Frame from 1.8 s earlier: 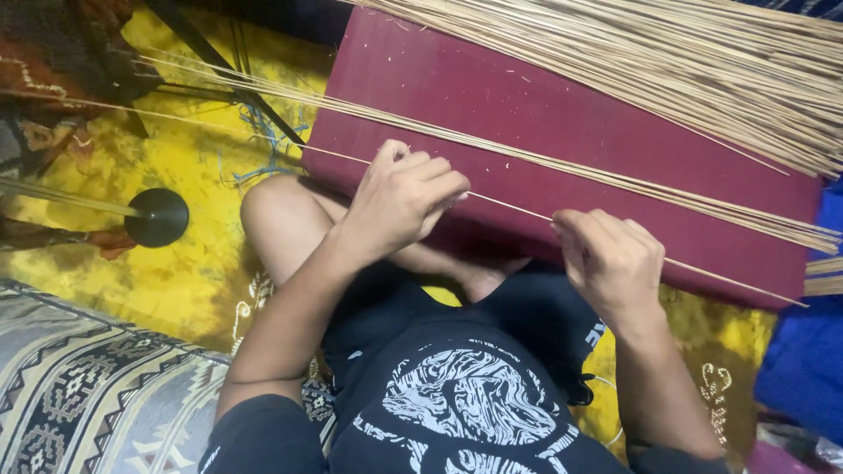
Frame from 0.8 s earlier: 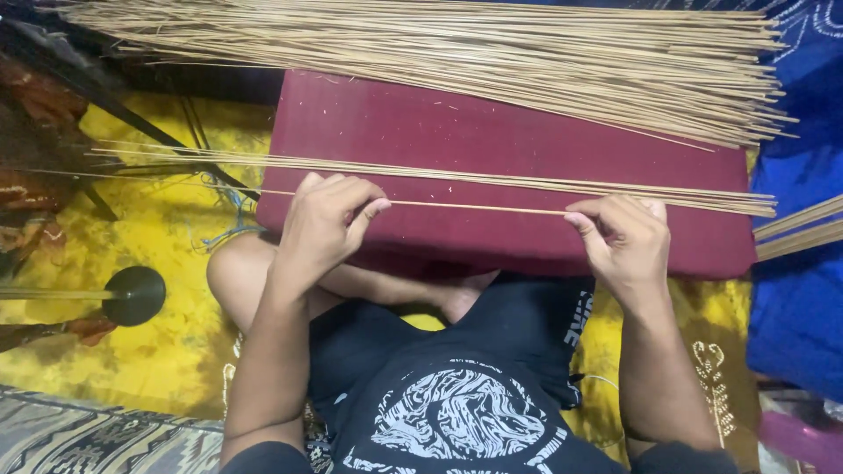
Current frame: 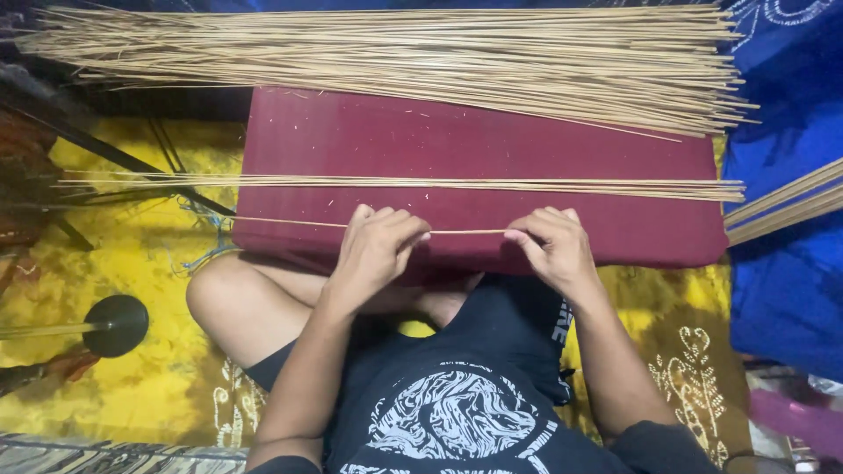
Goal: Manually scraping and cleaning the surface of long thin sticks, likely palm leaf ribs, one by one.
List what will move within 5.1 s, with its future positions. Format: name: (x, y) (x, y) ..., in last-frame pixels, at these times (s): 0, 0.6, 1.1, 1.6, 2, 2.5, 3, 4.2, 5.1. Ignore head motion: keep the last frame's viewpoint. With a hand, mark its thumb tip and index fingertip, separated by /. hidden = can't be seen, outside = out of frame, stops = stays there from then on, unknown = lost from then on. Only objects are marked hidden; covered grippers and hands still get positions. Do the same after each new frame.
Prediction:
single thin palm rib: (290, 221) (302, 242) (291, 244) (283, 250) (282, 253) (275, 253) (262, 259) (277, 266) (282, 260)
left hand: (423, 236)/(423, 238) (398, 239)/(401, 241) (407, 240)/(414, 237) (475, 227)/(476, 222) (478, 227)/(476, 226) (468, 217)/(469, 220) (468, 219)/(467, 224) (465, 218)/(459, 228) (467, 220)/(473, 234)
right hand: (506, 232)/(508, 235) (548, 231)/(543, 217) (540, 232)/(532, 225) (517, 221)/(514, 212) (508, 219)/(505, 211) (513, 216)/(509, 209) (510, 216)/(506, 207) (500, 212)/(496, 209) (517, 215)/(515, 211)

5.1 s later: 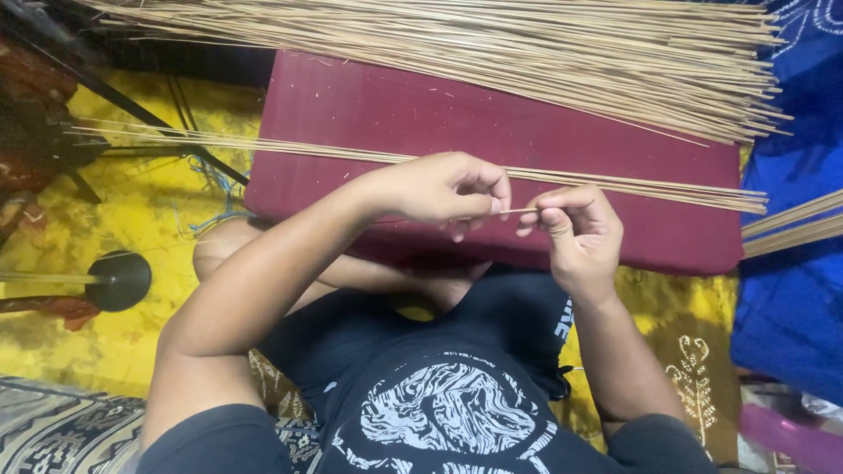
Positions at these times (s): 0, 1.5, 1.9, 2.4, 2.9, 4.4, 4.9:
single thin palm rib: (300, 229) (265, 163) (266, 174) (269, 185) (378, 185) (366, 205) (378, 221)
left hand: (494, 207)/(498, 222) (491, 231)/(497, 229) (492, 231)/(500, 232) (498, 235)/(505, 243) (233, 160)/(244, 155) (199, 161)/(215, 157) (145, 156)/(165, 150)
right hand: (544, 207)/(542, 203) (508, 233)/(497, 227) (513, 232)/(502, 225) (512, 231)/(499, 225) (760, 218)/(760, 218) (693, 194)/(681, 201) (740, 200)/(724, 210)

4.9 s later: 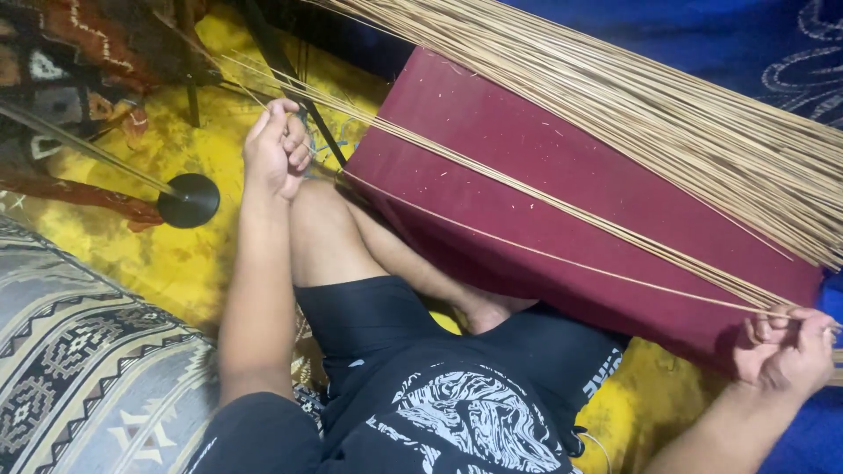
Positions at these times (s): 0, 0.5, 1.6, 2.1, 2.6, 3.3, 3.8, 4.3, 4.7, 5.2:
single thin palm rib: (454, 224) (464, 182) (503, 184) (523, 199) (524, 191) hidden hidden hidden hidden hidden
large pile of palm ribs: (586, 82) (586, 82) (586, 82) (586, 82) (586, 82) (586, 82) (575, 70) (581, 64) (574, 67) (570, 75)
left hand: (275, 104)/(293, 104) (262, 97)/(283, 97) (299, 101)/(300, 106) (459, 182)/(469, 153) (469, 173)/(471, 162) (520, 120)/(528, 97) (547, 67)/(551, 53) (564, 25)/(567, 21) (537, 108)/(555, 41) (528, 43)/(526, 33)
right hand: (826, 315)/(806, 320) (811, 316)/(815, 316) outside (732, 292)/(760, 266) (718, 274)/(741, 258) (677, 190)/(714, 146) (669, 123)/(679, 106) (707, 92)/(716, 81) (636, 161)/(674, 91) (688, 126)/(691, 106)

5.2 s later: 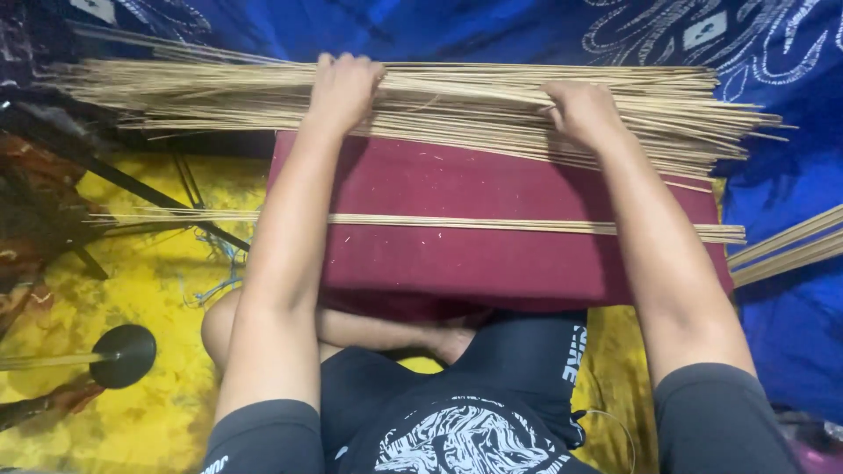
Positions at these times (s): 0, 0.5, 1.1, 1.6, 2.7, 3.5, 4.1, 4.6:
left hand: (378, 87)/(373, 80) (305, 126)/(308, 117) (222, 125)/(226, 126) (432, 153)/(435, 141) (304, 133)/(272, 130) (229, 167)/(222, 169) (197, 146)/(215, 155) (211, 153)/(201, 158)
right hand: (548, 109)/(544, 91) (508, 136)/(511, 95) stops

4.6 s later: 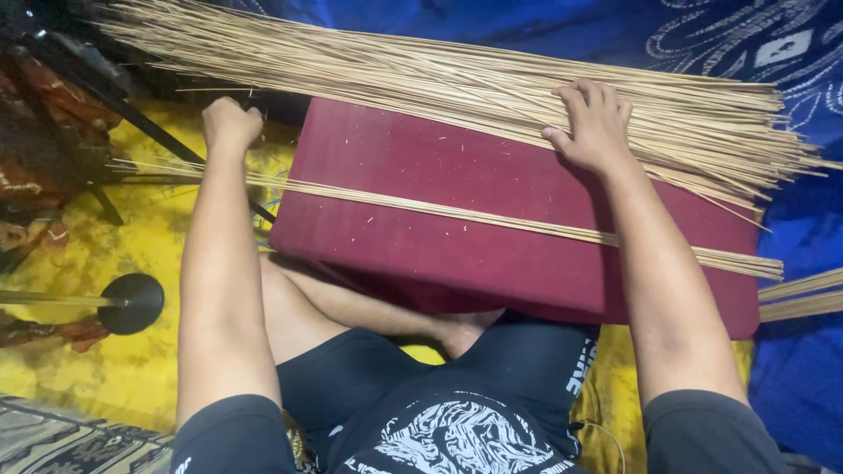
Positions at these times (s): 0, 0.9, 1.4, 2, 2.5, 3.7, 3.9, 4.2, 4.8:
left hand: (251, 114)/(241, 119) (271, 151)/(278, 156) (295, 92)/(301, 100) (467, 122)/(478, 83) (477, 123)/(472, 103) (491, 103)/(486, 101) (485, 92)/(479, 97) (362, 79)/(360, 85) (268, 122)/(261, 113)
right hand: (546, 132)/(559, 89) (545, 132)/(553, 90) (546, 133)/(553, 90) (529, 113)/(526, 88) (560, 117)/(560, 106) (545, 124)/(537, 110) (545, 122)/(537, 108) (550, 122)/(537, 105) (539, 123)/(532, 111)

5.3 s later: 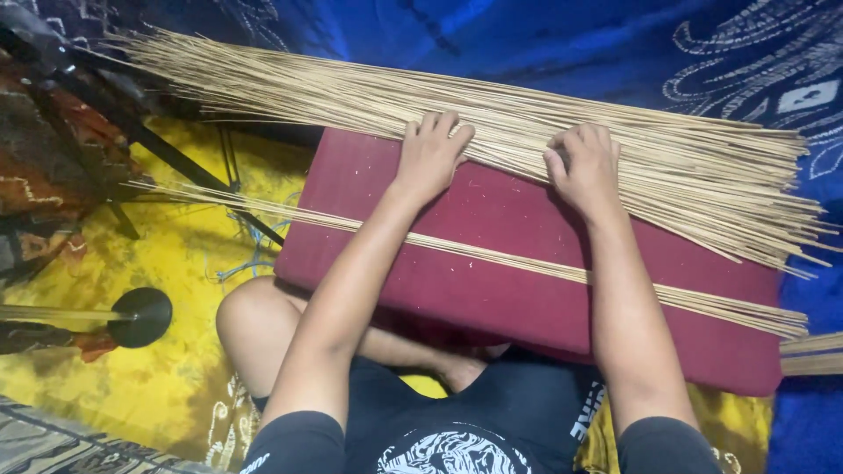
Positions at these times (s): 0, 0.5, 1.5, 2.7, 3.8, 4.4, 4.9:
left hand: (461, 158)/(471, 131) (456, 158)/(463, 132) (435, 129)/(432, 93) (402, 111)/(408, 110) (389, 95)/(401, 87) (346, 87)/(355, 77) (412, 105)/(430, 107)
right hand: (548, 155)/(551, 148) (539, 172)/(543, 142) (591, 133)/(592, 106) (630, 132)/(624, 132) (682, 134)/(679, 140) (656, 138)/(656, 145) (563, 195)/(581, 180)

